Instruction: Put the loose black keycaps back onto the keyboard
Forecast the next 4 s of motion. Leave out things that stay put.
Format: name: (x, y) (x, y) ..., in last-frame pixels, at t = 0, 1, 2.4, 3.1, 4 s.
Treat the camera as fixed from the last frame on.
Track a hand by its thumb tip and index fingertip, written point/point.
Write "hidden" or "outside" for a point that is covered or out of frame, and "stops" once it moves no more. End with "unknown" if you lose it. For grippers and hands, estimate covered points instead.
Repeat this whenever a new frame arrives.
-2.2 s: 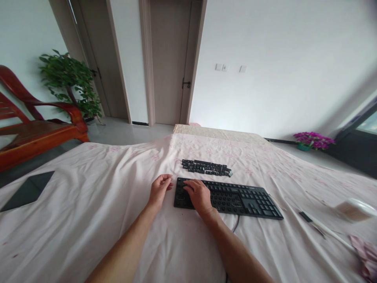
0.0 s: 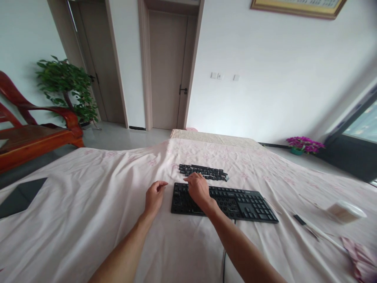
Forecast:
small black keycap: hidden (185, 174) (182, 191) (181, 191) hidden
right hand: (190, 181)/(184, 181) (188, 172)/(186, 175) (183, 194)/(182, 193) (184, 194)/(183, 197) (194, 177)/(190, 177)

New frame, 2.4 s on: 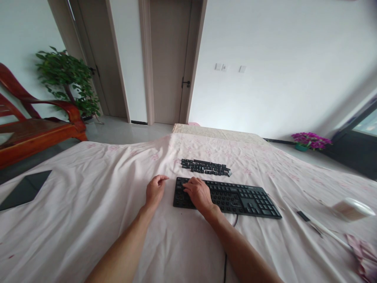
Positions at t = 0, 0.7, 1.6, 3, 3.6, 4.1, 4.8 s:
small black keycap: hidden hidden (194, 171) (192, 182) (192, 182) (189, 186) (188, 185)
right hand: (185, 189)/(184, 188) (186, 189)/(185, 191) (196, 172)/(192, 172) (193, 182)/(192, 182) (194, 181)/(192, 182) (190, 189)/(188, 188) (191, 191)/(189, 192)

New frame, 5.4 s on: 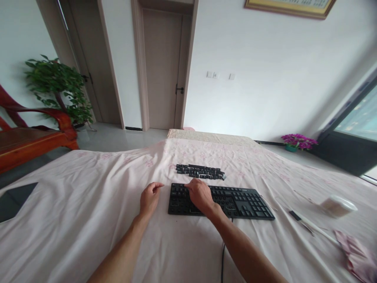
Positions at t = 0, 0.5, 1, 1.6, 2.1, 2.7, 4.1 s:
small black keycap: hidden (191, 174) (190, 175) (189, 187) (189, 187) (187, 192) hidden
right hand: (190, 186)/(186, 188) (192, 173)/(192, 176) (191, 174)/(190, 175) (190, 187)/(188, 187) (190, 188)/(189, 187) (189, 195)/(187, 194) (198, 174)/(195, 174)

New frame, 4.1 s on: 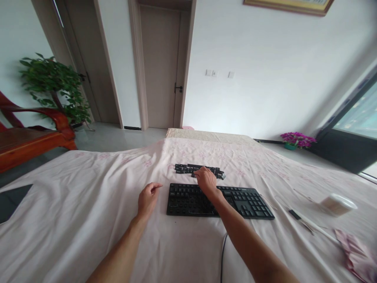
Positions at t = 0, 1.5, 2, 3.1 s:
small black keycap: (194, 175) (191, 194) stops
right hand: (197, 174)/(194, 174) (194, 194)/(192, 198) stops

